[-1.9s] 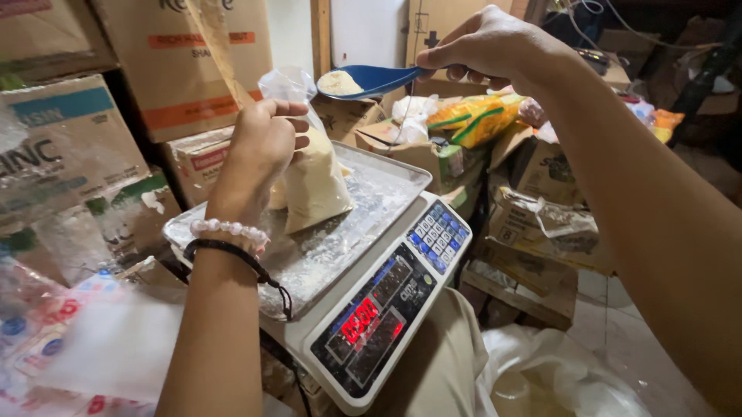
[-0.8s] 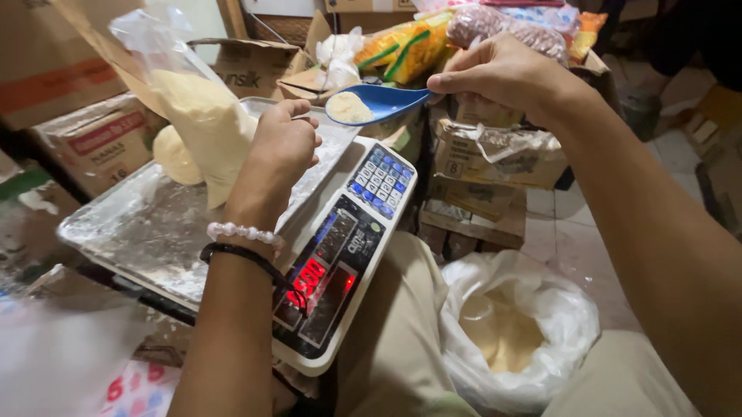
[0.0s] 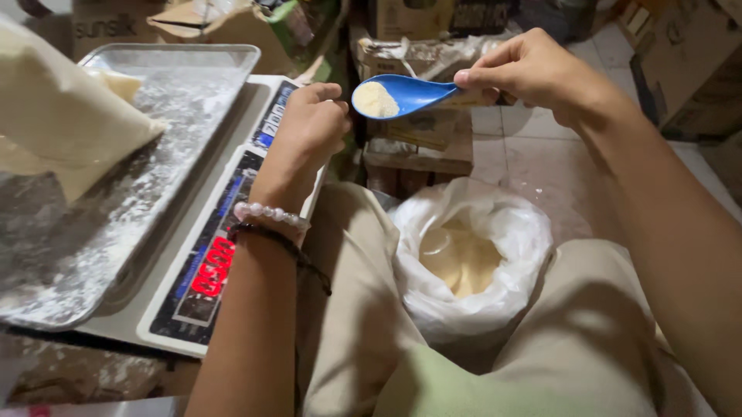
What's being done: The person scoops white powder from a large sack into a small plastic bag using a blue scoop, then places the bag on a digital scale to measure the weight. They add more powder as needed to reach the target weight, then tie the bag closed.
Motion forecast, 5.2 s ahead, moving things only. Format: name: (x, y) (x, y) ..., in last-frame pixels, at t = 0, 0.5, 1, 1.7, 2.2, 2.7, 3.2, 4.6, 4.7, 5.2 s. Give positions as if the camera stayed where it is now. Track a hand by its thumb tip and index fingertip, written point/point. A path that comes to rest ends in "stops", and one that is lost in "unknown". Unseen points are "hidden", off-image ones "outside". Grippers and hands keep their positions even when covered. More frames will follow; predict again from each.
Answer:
blue plastic scoop: (398, 95) (443, 134) (468, 170) (477, 218) (474, 256) (463, 265) (462, 275) (463, 283) stops
left hand: (341, 110)/(342, 91) (410, 146)/(418, 143) (434, 172)/(444, 172) (449, 211)/(453, 218) (457, 235)/(456, 240) (457, 236)/(457, 242) (457, 234)/(460, 241) (458, 214)/(459, 212) (457, 214)/(456, 210) (453, 213)/(453, 208)
right hand: (462, 81)/(468, 92) (504, 131)/(513, 141) (524, 170)/(526, 174) (520, 211)/(524, 214) (502, 237)/(507, 233) (487, 245)/(486, 241) (473, 237)/(475, 233) (467, 219)/(467, 213) stops

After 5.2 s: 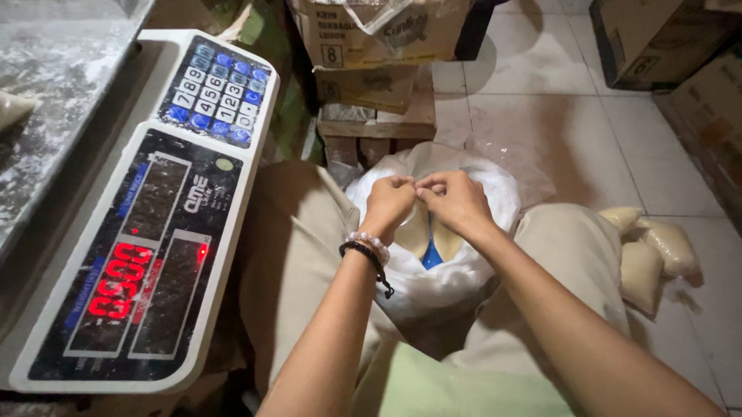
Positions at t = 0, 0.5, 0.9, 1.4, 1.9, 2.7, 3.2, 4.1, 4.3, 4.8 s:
small clear plastic bag of powder: (12, 109) (12, 109) (12, 109) (12, 109) (12, 109) (12, 109) (12, 109) (12, 109) (12, 109) outside
left hand: (412, 186)/(412, 180) (398, 189)/(401, 185) (396, 184)/(391, 188) (388, 169)/(399, 168) (380, 153)/(401, 157) (331, 102)/(351, 106) (187, 40)/(214, 36) outside outside unknown
right hand: (422, 193)/(422, 186) (408, 194)/(408, 188) (405, 185)/(405, 184) (393, 161)/(384, 157) (407, 161)/(394, 178) (349, 88)/(336, 111) (198, 24)/(198, 60) outside outside outside

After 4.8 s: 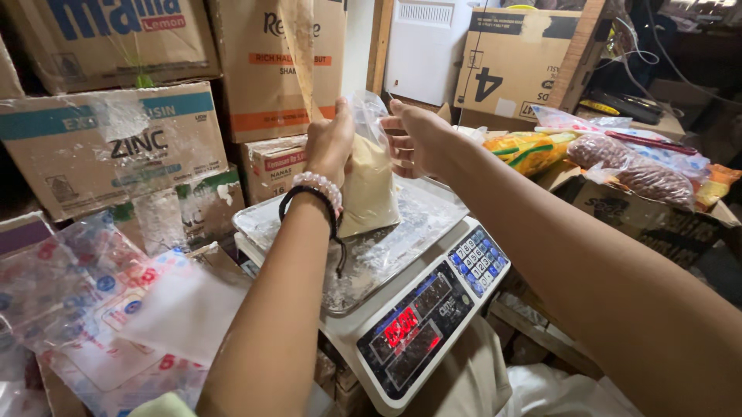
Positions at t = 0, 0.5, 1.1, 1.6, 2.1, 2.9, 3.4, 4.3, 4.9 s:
small clear plastic bag of powder: (368, 180) (371, 180) (378, 174) (375, 183) (379, 185) (381, 206) (381, 196) (396, 212) (400, 204)
left hand: (343, 96)/(350, 136) (369, 101)/(370, 107) (345, 85)/(345, 95) (354, 77)/(348, 86) (388, 120)/(382, 119) (384, 162)/(378, 112) (406, 213)/(355, 124) (413, 164)/(410, 168) (402, 169)/(399, 166)
right hand: (392, 105)/(381, 129) (390, 90)/(380, 113) (417, 94)/(412, 97) (421, 99)/(416, 94) (441, 92)/(435, 88) (386, 144)/(383, 143) (373, 144)/(386, 150) (414, 189)/(455, 192) (445, 149)/(434, 160)

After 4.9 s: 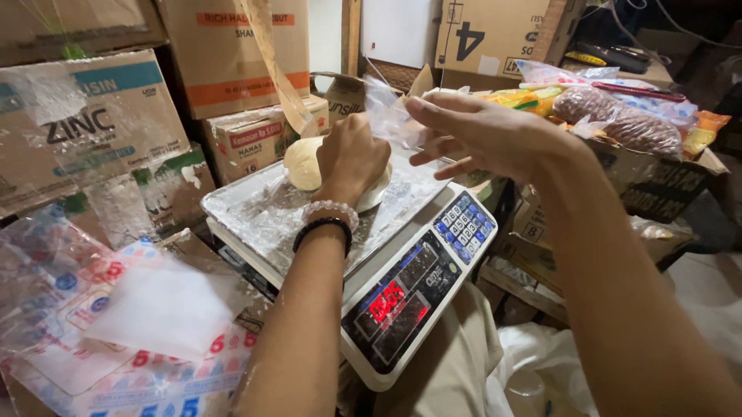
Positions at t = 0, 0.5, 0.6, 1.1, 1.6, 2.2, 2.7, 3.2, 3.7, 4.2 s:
small clear plastic bag of powder: (378, 174) (382, 174) (383, 175) (367, 183) (380, 186) (387, 158) (390, 171) (386, 163) (390, 164) (398, 155)
left hand: (376, 136)/(373, 133) (380, 138)/(379, 133) (380, 142)/(376, 139) (386, 152)/(381, 169) (413, 150)/(392, 143) (396, 148)/(378, 151) (392, 133)/(382, 149) (389, 139)/(378, 146) (390, 112)/(378, 150) (387, 148)/(380, 150)
right hand: (420, 110)/(409, 123) (411, 123)/(408, 122) (406, 126)/(406, 120) (396, 106)/(390, 96) (392, 88)/(386, 93) (403, 95)/(405, 98) (390, 119)/(402, 153) (394, 133)/(400, 179) (416, 157)/(423, 204) (422, 146)/(437, 112)

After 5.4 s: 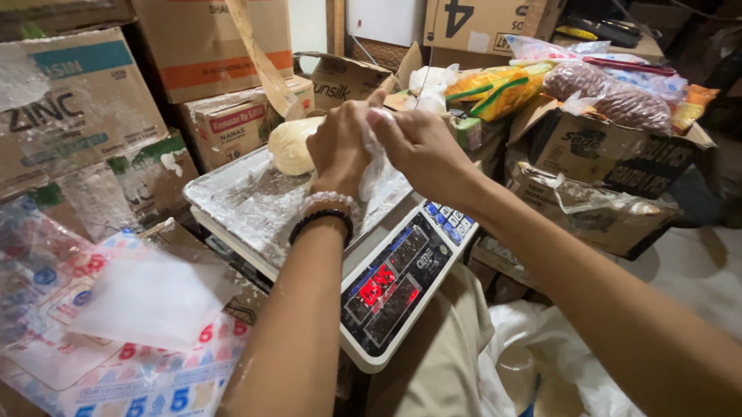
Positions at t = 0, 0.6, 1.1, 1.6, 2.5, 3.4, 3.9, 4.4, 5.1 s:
small clear plastic bag of powder: (373, 156) (387, 149) (394, 143) (389, 119) (327, 179) (403, 143) (385, 145) (384, 154) (331, 175)
left hand: (378, 95)/(375, 137) (385, 86)/(379, 129) (384, 88)/(379, 135) (383, 115)/(376, 122) (390, 100)/(375, 133) (397, 104)/(386, 133) (392, 115)/(379, 133) (399, 107)/(386, 130) (394, 132)/(386, 129)
right hand: (377, 115)/(400, 158) (405, 111)/(420, 167) (401, 153)/(406, 129) (351, 125)/(395, 117) (385, 135)/(404, 176) (419, 137)/(418, 91) (397, 126)/(398, 164) (401, 136)/(401, 179) (396, 137)/(370, 125)

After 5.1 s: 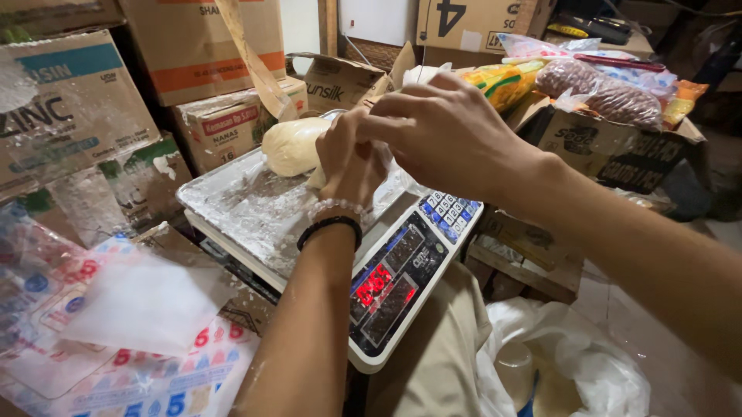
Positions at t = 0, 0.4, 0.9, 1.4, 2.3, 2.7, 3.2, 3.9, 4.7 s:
small clear plastic bag of powder: (318, 177) (310, 183) (385, 158) (315, 181) (316, 180) (309, 182) (311, 182) (357, 167) (343, 162)
left hand: (380, 132)/(373, 130) (386, 106)/(368, 143) (383, 103)/(369, 135) (380, 133)/(374, 132) (385, 100)/(369, 134) (369, 96)/(367, 129) (363, 95)/(360, 130) (378, 117)/(370, 134) (362, 108)/(361, 131)
right hand: (380, 136)/(353, 126) (376, 159)/(404, 161) (388, 171)/(407, 183) (388, 153)/(376, 110) (375, 142)/(405, 159) (374, 159)/(396, 177) (371, 171)/(392, 188) (392, 77)/(420, 84) (380, 106)/(379, 114)

